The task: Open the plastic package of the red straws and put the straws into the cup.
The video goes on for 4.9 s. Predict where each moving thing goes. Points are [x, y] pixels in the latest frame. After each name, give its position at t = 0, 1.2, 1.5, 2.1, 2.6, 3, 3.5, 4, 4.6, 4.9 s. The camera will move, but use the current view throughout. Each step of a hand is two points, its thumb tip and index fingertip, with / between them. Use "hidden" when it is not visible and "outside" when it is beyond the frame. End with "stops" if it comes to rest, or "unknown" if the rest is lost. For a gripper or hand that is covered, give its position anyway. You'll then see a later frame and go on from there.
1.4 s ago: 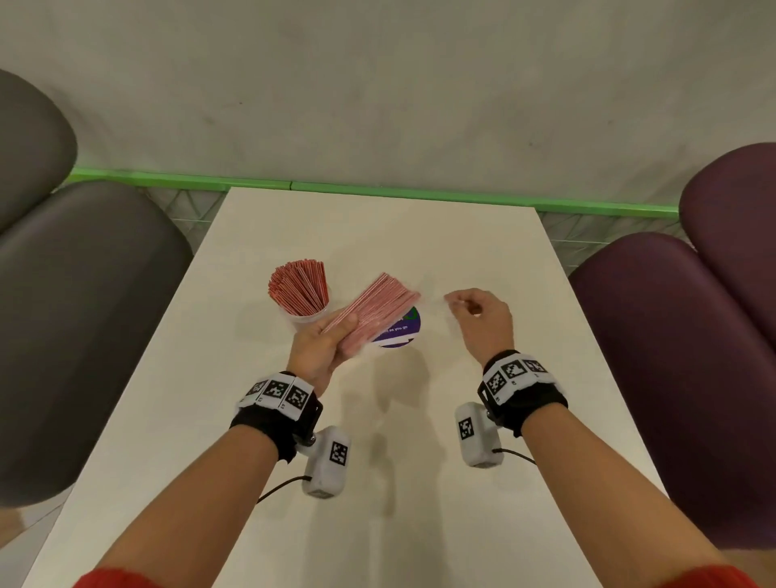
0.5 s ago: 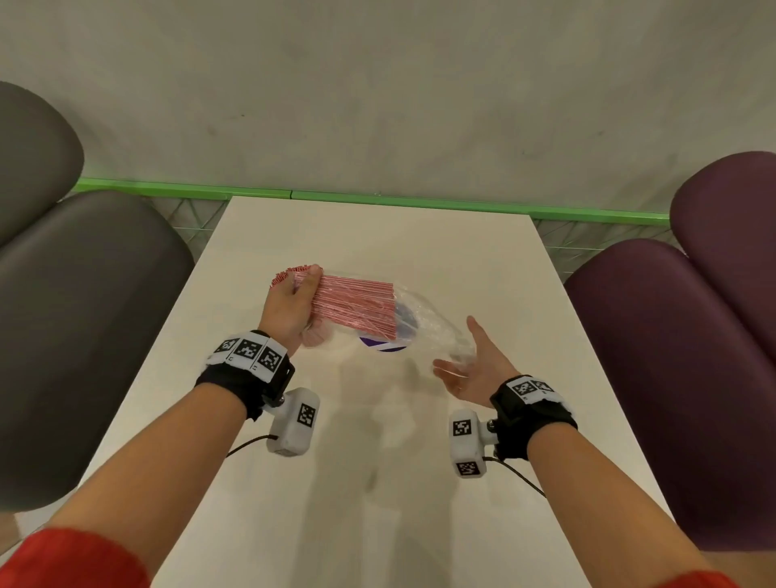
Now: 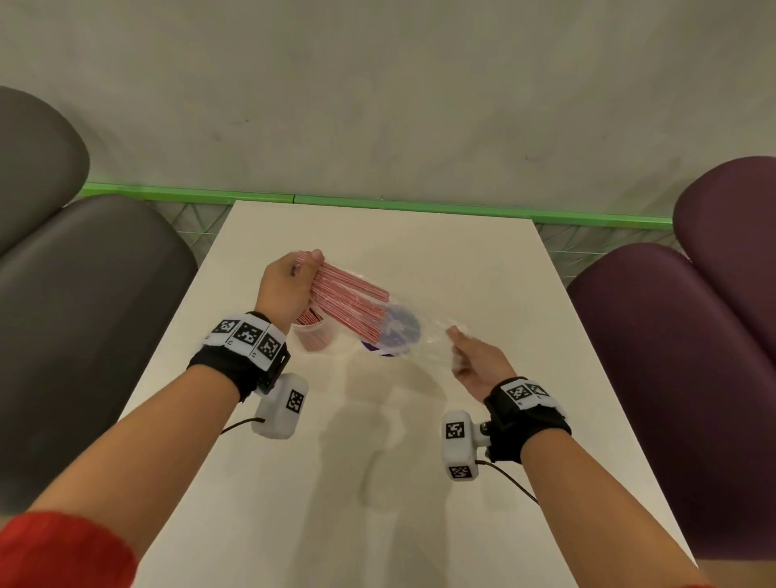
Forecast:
clear plastic package: [383, 319] [417, 270] [433, 266] [434, 243] [441, 246] [439, 247] [421, 238] [408, 236] [407, 225] [397, 219]
bundle of red straws: [344, 299] [413, 255] [432, 270] [425, 269] [427, 280] [436, 290] [412, 282] [415, 299] stops
left hand: [317, 248]/[324, 267] [410, 168]/[388, 217] [428, 173]/[414, 219] [466, 122]/[460, 162] [476, 133]/[475, 161] [457, 194]/[441, 185] [410, 197]/[403, 196] [371, 189]/[393, 197] [390, 199]/[417, 218] [373, 204]/[407, 209]
right hand: [447, 329]/[448, 335] [442, 327]/[431, 321] [430, 329]/[421, 307] [451, 305]/[432, 299] [432, 315]/[420, 307] [435, 310]/[427, 305] [463, 305]/[441, 302] [420, 314]/[407, 303] [437, 301]/[419, 308] [435, 301]/[419, 308]

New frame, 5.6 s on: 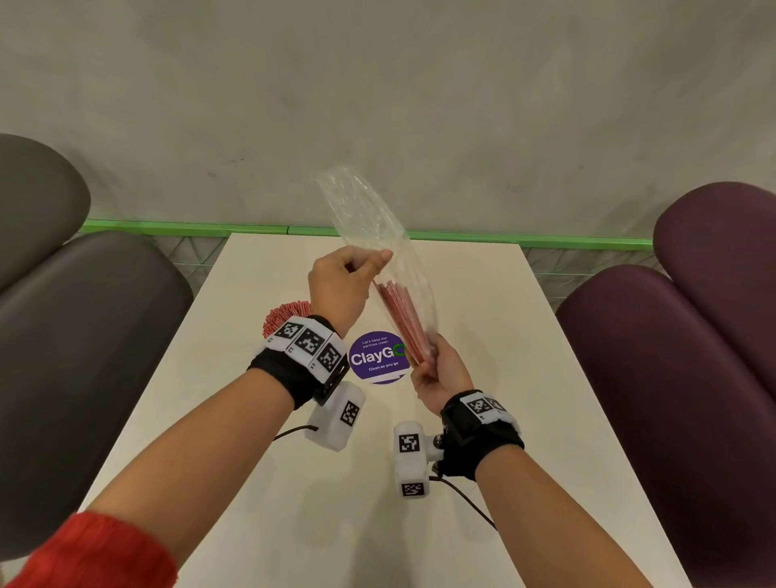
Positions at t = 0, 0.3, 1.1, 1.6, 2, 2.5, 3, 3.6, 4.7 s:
clear plastic package: [386, 249] [377, 271] [378, 274] [374, 255] [368, 263] [349, 273] [333, 292] [382, 479] [376, 488]
bundle of red straws: [407, 325] [407, 331] [398, 340] [405, 338] [408, 339] [418, 357] [468, 391] [411, 399] [269, 302]
left hand: [387, 248]/[383, 258] [390, 261]/[408, 269] [384, 263]/[397, 296] [389, 244]/[391, 265] [397, 269]/[392, 276] [364, 260]/[376, 266] [333, 279]/[340, 277] [385, 455]/[332, 402] [235, 262]/[230, 263]
right hand: [424, 330]/[407, 338] [414, 325]/[401, 334] [374, 360]/[375, 343] [386, 357]/[383, 346] [383, 358]/[382, 353] [395, 372]/[393, 367] [445, 400]/[446, 397] [398, 414]/[394, 414] [298, 354]/[312, 329]

